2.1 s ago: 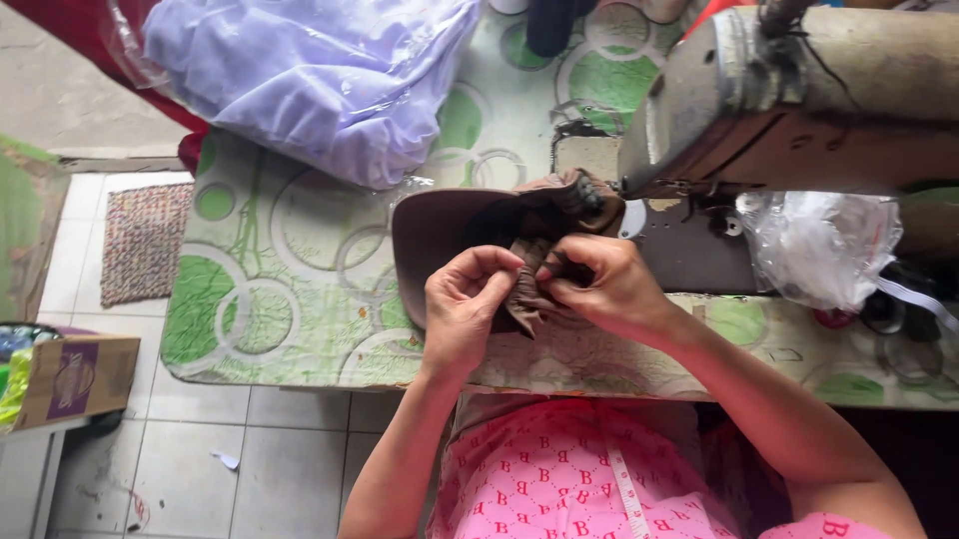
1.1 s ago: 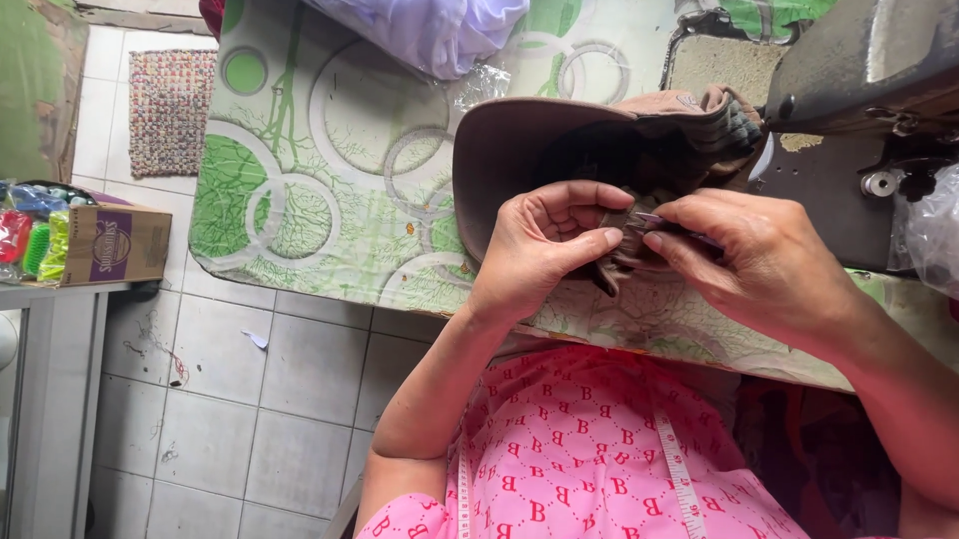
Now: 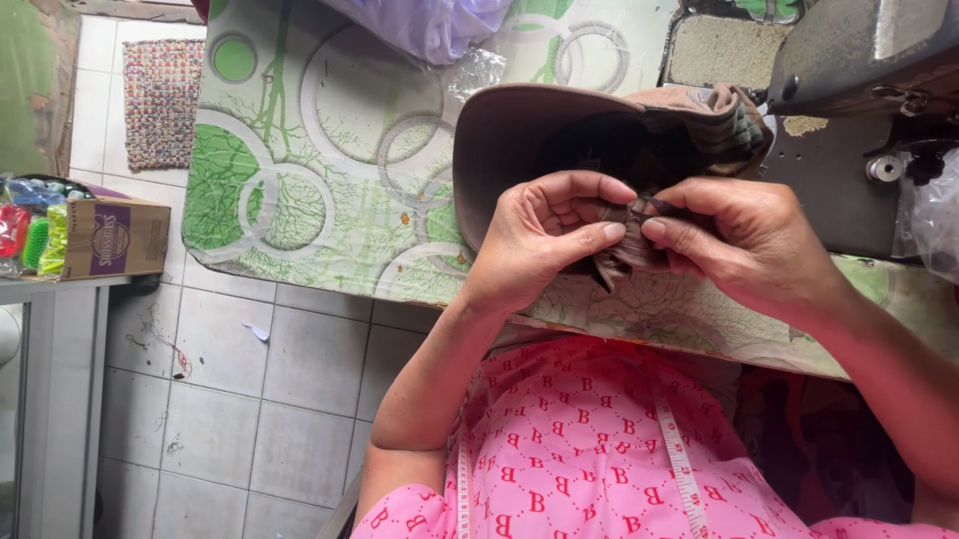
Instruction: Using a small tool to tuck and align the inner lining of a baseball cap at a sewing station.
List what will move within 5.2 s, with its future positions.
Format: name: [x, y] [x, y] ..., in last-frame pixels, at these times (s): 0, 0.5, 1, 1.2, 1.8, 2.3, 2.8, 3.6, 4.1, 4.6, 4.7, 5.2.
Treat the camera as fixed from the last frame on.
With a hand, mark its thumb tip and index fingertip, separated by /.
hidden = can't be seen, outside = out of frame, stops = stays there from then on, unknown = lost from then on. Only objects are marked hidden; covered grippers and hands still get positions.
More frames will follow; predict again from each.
brown baseball cap: [602, 165] [605, 165] [603, 163] [608, 163] [608, 165] [616, 168] [614, 168] [615, 172] [598, 180] [557, 174] stops
small dark thread snips: [668, 213] [679, 222] [647, 216] [673, 216] [651, 219] [678, 220] [657, 219] [714, 210] [708, 185] [665, 139] [672, 142] [703, 190]
left hand: [623, 230]/[630, 197] [625, 235]/[625, 199] [620, 230]/[620, 198] [626, 234]/[624, 200] [628, 229]/[628, 205] [630, 238]/[631, 207] [625, 234]/[631, 206] [600, 237]/[629, 201] [594, 235]/[606, 203] [665, 197]/[687, 184] [665, 214]/[690, 194] [635, 199]/[640, 180]
right hand: [647, 229]/[642, 234] [657, 235]/[651, 217] [652, 223]/[654, 228] [649, 231]/[651, 228] [661, 229]/[653, 221] [652, 234]/[656, 234] [662, 232]/[654, 230] [671, 208]/[675, 207] [668, 179]/[664, 156] [613, 189]/[619, 143] [636, 196]/[659, 137] [667, 208]/[664, 194]

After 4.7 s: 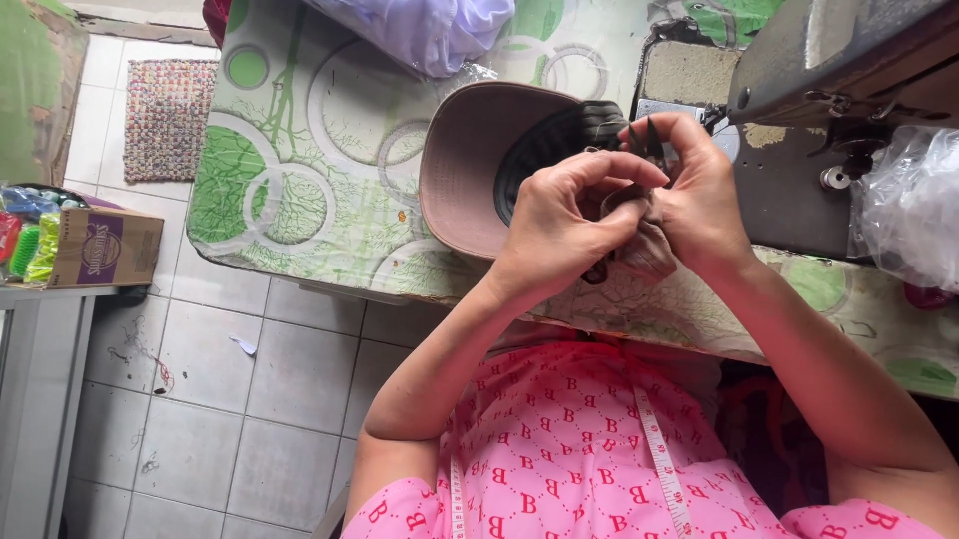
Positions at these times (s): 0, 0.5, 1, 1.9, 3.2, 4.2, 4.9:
brown baseball cap: [545, 168] [541, 168] [543, 170] [542, 174] [546, 175] [562, 173] [566, 177]
small dark thread snips: [646, 144] [673, 183] [663, 211] [631, 210] [641, 210] [662, 198] [649, 229]
left hand: [639, 204]/[660, 184] [613, 193]/[617, 175] [596, 193]/[601, 173] [592, 196]/[594, 186] [592, 200]/[593, 195] [578, 210]/[611, 199] [591, 202]/[600, 182]
right hand: [615, 193]/[635, 140] [641, 200]/[639, 188] [627, 211]/[629, 212] [613, 213]/[621, 207] [619, 219]/[624, 223] [644, 202]/[638, 210] [617, 220]/[628, 223]

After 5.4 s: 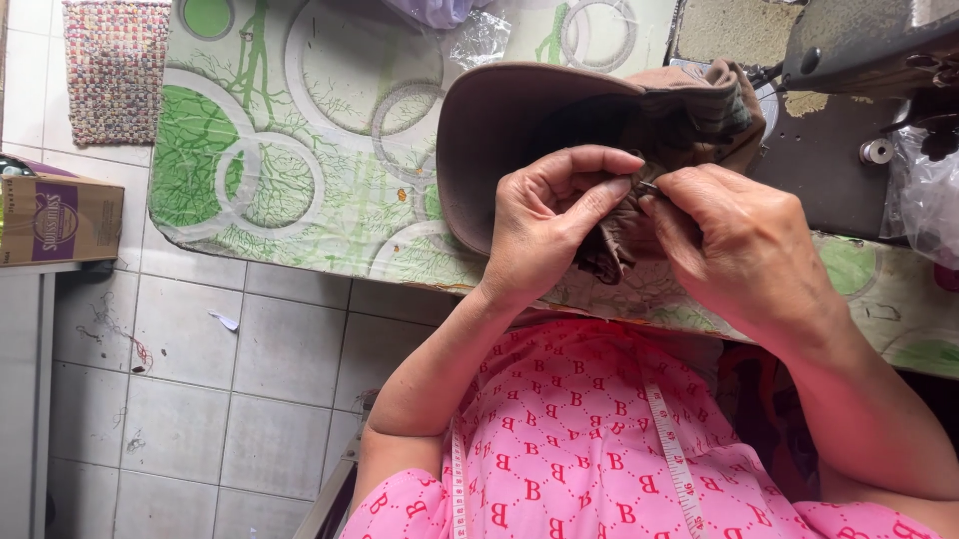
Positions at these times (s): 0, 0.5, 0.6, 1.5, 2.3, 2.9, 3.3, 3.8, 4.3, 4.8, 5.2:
brown baseball cap: [593, 153] [581, 150] [582, 150] [584, 152] [594, 149] [592, 149] [596, 149] [601, 148] [597, 147] [549, 167] [530, 148]
small dark thread snips: [665, 202] [675, 190] [673, 188] [675, 196] [695, 207] [695, 205] [695, 203] [677, 199] [710, 166] [661, 127] [664, 148]
left hand: [625, 181]/[635, 165] [622, 177]/[631, 156] [626, 182]/[634, 166] [621, 179]/[628, 167] [627, 183]/[628, 166] [625, 184]/[625, 170] [622, 184]/[623, 176] [621, 180]/[625, 171] [604, 178]/[597, 161] [590, 190]/[578, 129] [657, 120]/[669, 97]
right hand: [653, 201]/[660, 214] [647, 192]/[650, 208] [646, 191]/[649, 207] [657, 191]/[660, 196] [654, 197]/[663, 206] [658, 196]/[667, 205] [658, 195]/[664, 203] [654, 192]/[661, 192] [670, 180]/[681, 176] [637, 143]/[631, 99] [621, 170]/[631, 164]

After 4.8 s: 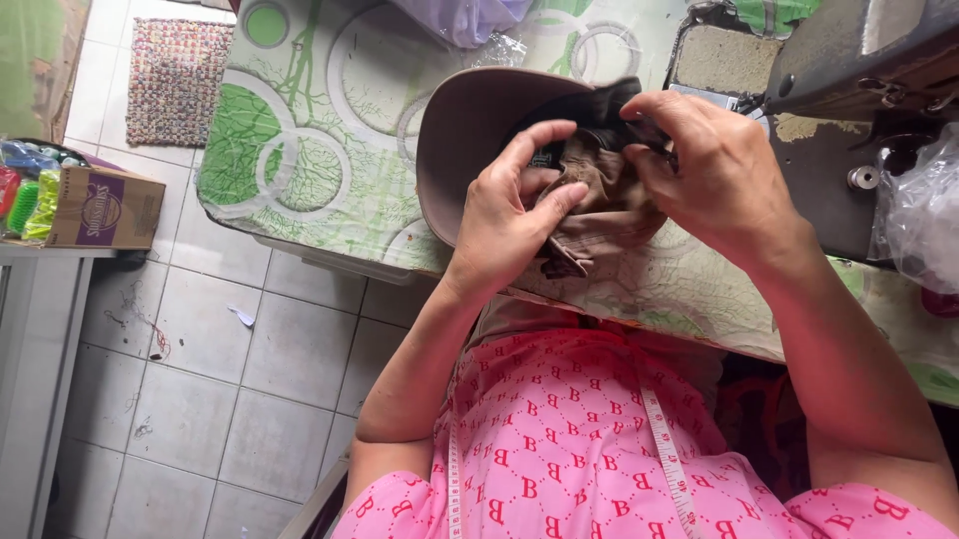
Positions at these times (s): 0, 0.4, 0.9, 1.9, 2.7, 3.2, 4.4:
brown baseball cap: [551, 168] [535, 148] [537, 146] [540, 150] [553, 155] stops
small dark thread snips: [653, 138] [655, 157] [657, 183] [664, 188] [670, 192] [672, 194] [664, 196]
left hand: [586, 188]/[577, 133] [641, 122]/[652, 104] [610, 147]/[616, 135] [599, 159]/[587, 154] [604, 165]/[595, 156] [606, 167]/[598, 164] [598, 160]/[581, 154]
right hand: [632, 152]/[627, 112] [617, 176]/[626, 170] [617, 197]/[631, 188] [629, 187]/[635, 188] [634, 187]/[639, 186] [636, 187]/[640, 187] [626, 190]/[631, 189]

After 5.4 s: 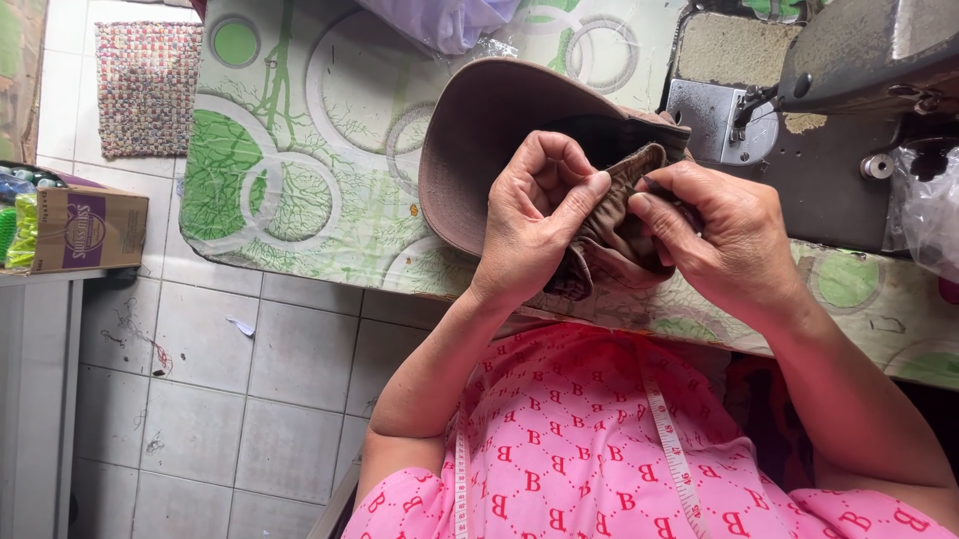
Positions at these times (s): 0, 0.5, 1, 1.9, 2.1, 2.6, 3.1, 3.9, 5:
brown baseball cap: [554, 169] [553, 169] [556, 171] [551, 172] [553, 175] [559, 177] [564, 176] [569, 192] [562, 190]
small dark thread snips: [677, 205] [680, 208] [675, 211] [671, 232] [678, 224] [698, 203] [699, 183] hidden [671, 204]
left hand: [604, 177]/[582, 172] [606, 179]/[590, 176] [613, 185]/[598, 175] [620, 196]/[613, 181] [609, 194]/[594, 179] [610, 190]/[602, 188] [627, 201]/[619, 194] [642, 206]/[659, 179] [625, 208]/[633, 176]
right hand: [638, 199]/[640, 201] [638, 202]/[642, 194] [637, 207]/[641, 205] [654, 192]/[652, 204] [670, 185]/[671, 194] [661, 195]/[665, 164] [660, 191]/[664, 165] [705, 130]/[719, 109] [666, 221]/[664, 211]

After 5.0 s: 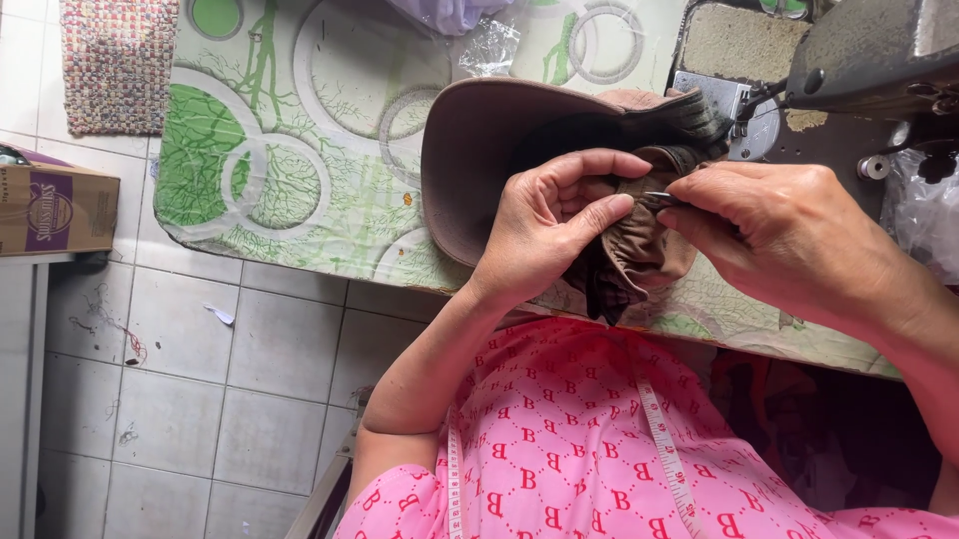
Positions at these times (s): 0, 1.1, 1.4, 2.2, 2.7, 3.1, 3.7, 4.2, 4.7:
brown baseball cap: [566, 183] [572, 187] [572, 187] [571, 183] [569, 185] [578, 187] [583, 191] stops
small dark thread snips: [677, 201] [696, 202] [674, 196] [689, 206] [730, 242] [687, 197] [677, 202] [702, 210] [738, 216]
left hand: [633, 203]/[642, 170] [627, 207]/[636, 174] [627, 207]/[635, 167] [628, 209]/[644, 164] [635, 214]/[651, 172] [631, 213]/[649, 169] [636, 217]/[651, 175] [638, 220]/[656, 178] [625, 216]/[648, 190]
right hand: [673, 218]/[670, 208] [664, 213]/[675, 211] [662, 215]/[665, 201] [650, 215]/[658, 210] [691, 189]/[687, 200] [676, 215]/[677, 201] [681, 218]/[682, 211] [667, 214]/[669, 217] [667, 226]/[705, 194]

